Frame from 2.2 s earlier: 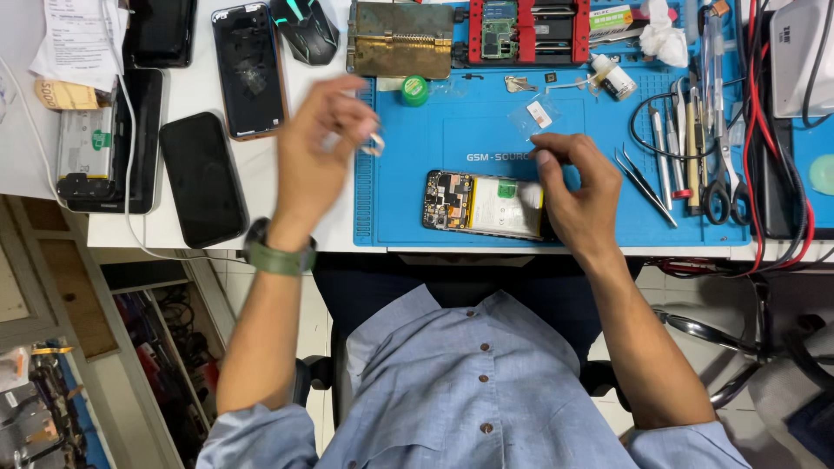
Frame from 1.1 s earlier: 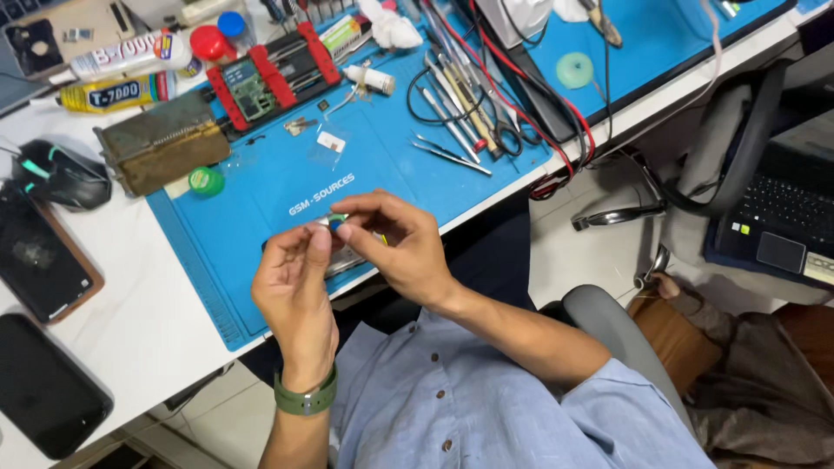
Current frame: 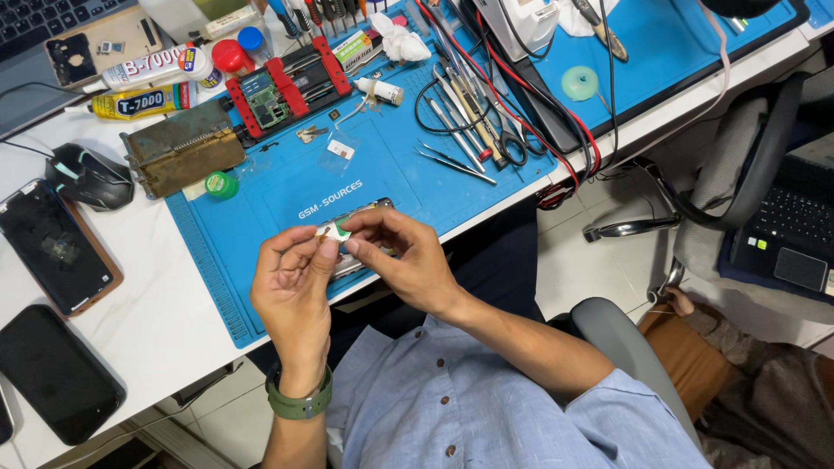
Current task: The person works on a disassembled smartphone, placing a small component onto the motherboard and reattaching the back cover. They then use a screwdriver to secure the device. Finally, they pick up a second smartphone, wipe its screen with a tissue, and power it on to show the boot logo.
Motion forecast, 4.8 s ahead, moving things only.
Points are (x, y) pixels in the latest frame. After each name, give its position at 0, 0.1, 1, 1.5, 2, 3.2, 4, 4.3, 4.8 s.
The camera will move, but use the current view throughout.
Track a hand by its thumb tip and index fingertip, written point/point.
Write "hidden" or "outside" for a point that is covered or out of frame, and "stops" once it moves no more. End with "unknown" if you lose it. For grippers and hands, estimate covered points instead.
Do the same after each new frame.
small blue round sensor with flex cable: (335, 233) (337, 230) (307, 258) (304, 259) (303, 257) hidden hidden hidden hidden
left hand: (333, 246)/(311, 235) (329, 246)/(315, 237) (304, 266)/(297, 274) (302, 265)/(296, 274) (302, 266)/(295, 274) (306, 265)/(279, 261) (306, 266)/(293, 256) stops
right hand: (344, 250)/(344, 226) (345, 248)/(344, 227) (342, 235)/(326, 220) (342, 246)/(299, 235) (338, 250)/(289, 241) (340, 252)/(295, 242) (339, 241)/(285, 214) (343, 250)/(286, 236) (347, 247)/(295, 232)

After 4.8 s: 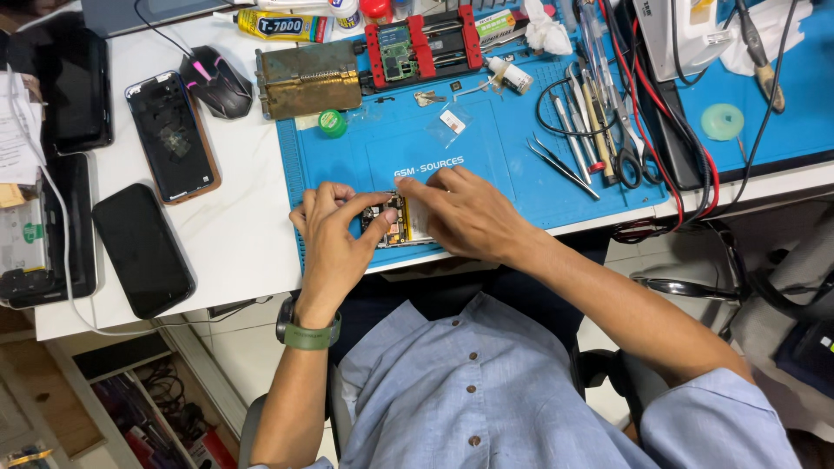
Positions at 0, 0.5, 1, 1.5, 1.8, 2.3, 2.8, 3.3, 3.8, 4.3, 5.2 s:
black plastic motherboard cover: (162, 106) (162, 106) (162, 106) (162, 106) (162, 106) (162, 106) (160, 116) (157, 111) (147, 112) (140, 120) (140, 118)
left hand: (397, 221)/(388, 211) (362, 210)/(365, 200) (320, 205)/(307, 189) (329, 216)/(306, 200) (308, 207)/(283, 191) (176, 149)/(145, 87) (164, 130)/(148, 114) (156, 129)/(137, 118) (143, 124)/(125, 121) (137, 125)/(121, 118) (146, 132)/(128, 117)
right hand: (436, 218)/(400, 189) (452, 193)/(426, 165) (452, 177)/(438, 149) (450, 180)/(432, 154) (454, 182)/(436, 153) (452, 182)/(434, 153) (451, 181)/(433, 153) (452, 181)/(435, 153) (234, 142)/(199, 109) (184, 97)/(166, 57) (191, 101)/(176, 58)

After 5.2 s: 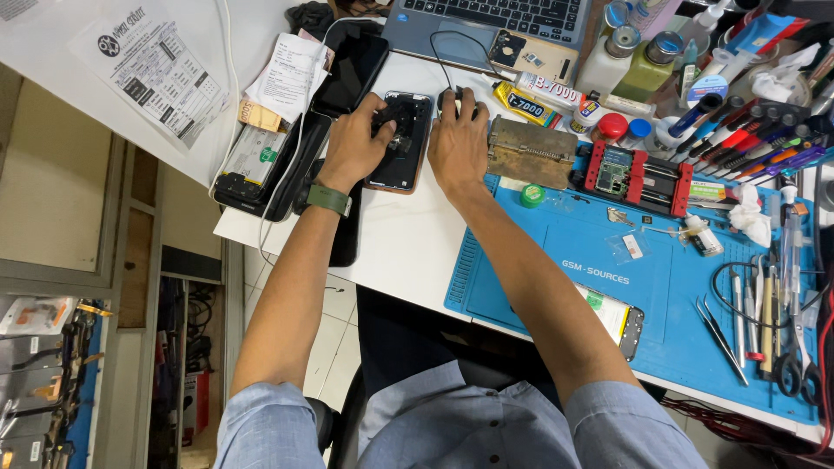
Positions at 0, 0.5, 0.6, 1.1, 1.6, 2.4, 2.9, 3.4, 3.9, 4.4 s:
black plastic motherboard cover: (394, 116) (384, 106) (387, 106) (381, 117) (378, 119) (354, 140) (380, 200) (436, 260) (544, 305) (543, 296)
left hand: (397, 129)/(391, 112) (389, 119)/(379, 113) (389, 118)/(378, 113) (397, 120)/(380, 129) (392, 117)/(372, 132) (343, 134)/(356, 141) (360, 201)/(372, 190) (419, 278)/(416, 265) (519, 311)/(533, 312) (521, 325)/(531, 311)
right hand: (437, 123)/(450, 91) (436, 110)/(433, 95) (419, 111)/(419, 102) (407, 132)/(405, 135) (401, 146)/(399, 148) (403, 141)/(411, 142) (409, 140)/(416, 141) unknown

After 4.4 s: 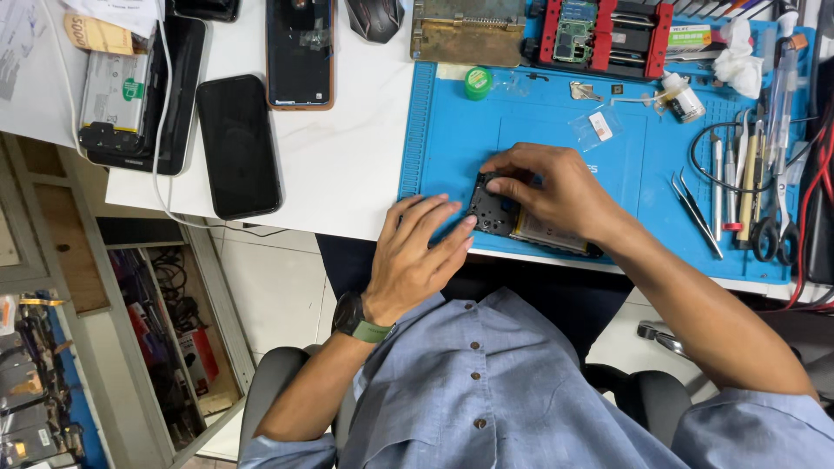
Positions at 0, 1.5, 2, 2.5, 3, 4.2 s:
left hand: (471, 242)/(479, 225) (472, 245)/(476, 233) (474, 241)/(482, 225) (486, 232)/(494, 203) (488, 227)/(496, 193) (487, 222)/(499, 201)
right hand: (487, 191)/(486, 175) (500, 212)/(493, 181) (514, 216)/(512, 174) (523, 207)/(513, 155) (550, 202)/(537, 144) (564, 189)/(543, 127)

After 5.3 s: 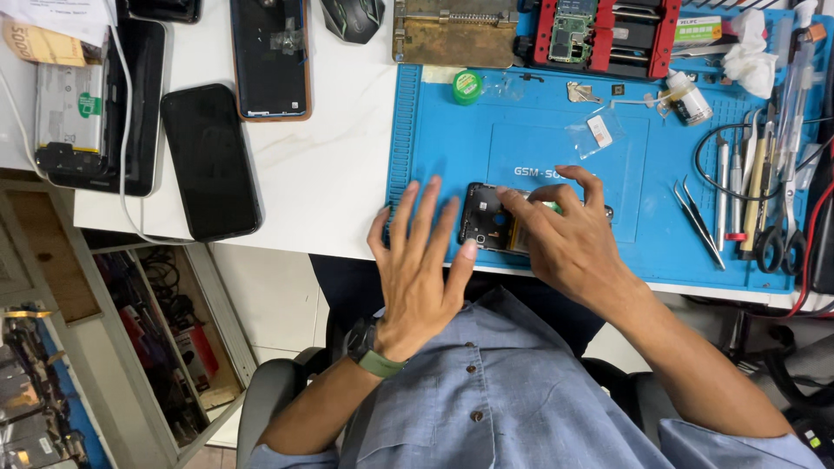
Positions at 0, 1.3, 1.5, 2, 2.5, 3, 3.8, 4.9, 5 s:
phone back cover with brown rim: (271, 52) (271, 52) (271, 52) (271, 52) (271, 52) (271, 52) (268, 38) (392, 182) (391, 184)
silver screwdriver with red cap: (736, 193) (736, 193) (736, 193) (736, 193) (736, 193) (731, 191) (724, 209) (645, 200) (587, 190)
left hand: (471, 249)/(461, 209) (480, 288)/(463, 243) (479, 252)/(462, 218) (493, 251)/(489, 215) (499, 267)/(508, 227) (502, 271)/(510, 227) (327, 90)/(234, 39) (431, 223)/(383, 201) (418, 221)/(372, 199)
right hand: (534, 215)/(502, 192) (539, 225)/(508, 189) (534, 222)/(507, 193) (621, 222)/(623, 181) (736, 244)/(751, 225) (728, 246)/(744, 224) (723, 188)/(737, 180) (633, 193)/(615, 178) (588, 179)/(566, 155)

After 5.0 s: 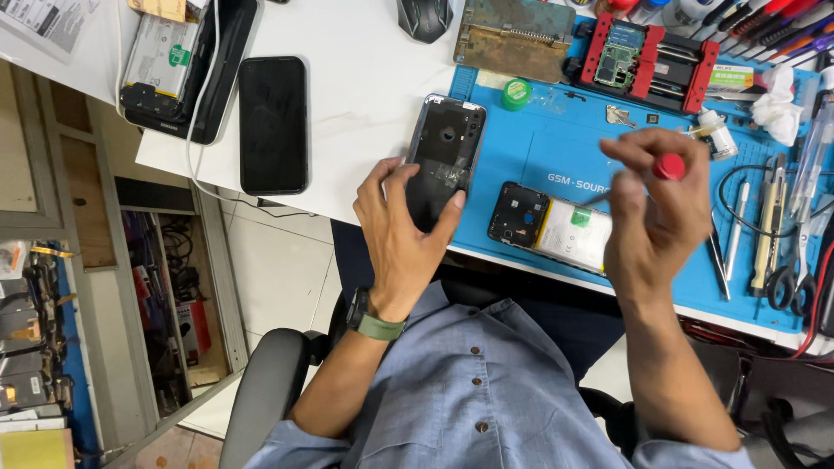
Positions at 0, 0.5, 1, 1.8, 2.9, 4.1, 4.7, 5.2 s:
silver screwdriver with red cap: (625, 186) (454, 93) (451, 95) (606, 152) (619, 178) (569, 184) (462, 129) (582, 169)
left hand: (459, 205)/(420, 177) (468, 240)/(409, 182) (466, 237)/(402, 180) (492, 232)/(478, 197) (553, 250)/(540, 214) (545, 247)/(534, 211) (455, 234)/(461, 231) (502, 249)/(506, 240)
right hand: (629, 173)/(609, 154) (455, 80)/(480, 33) (452, 79)/(473, 34) (615, 134)/(646, 105) (620, 166)/(650, 145) (567, 204)/(542, 145) (464, 127)/(472, 80) (569, 165)/(597, 125)

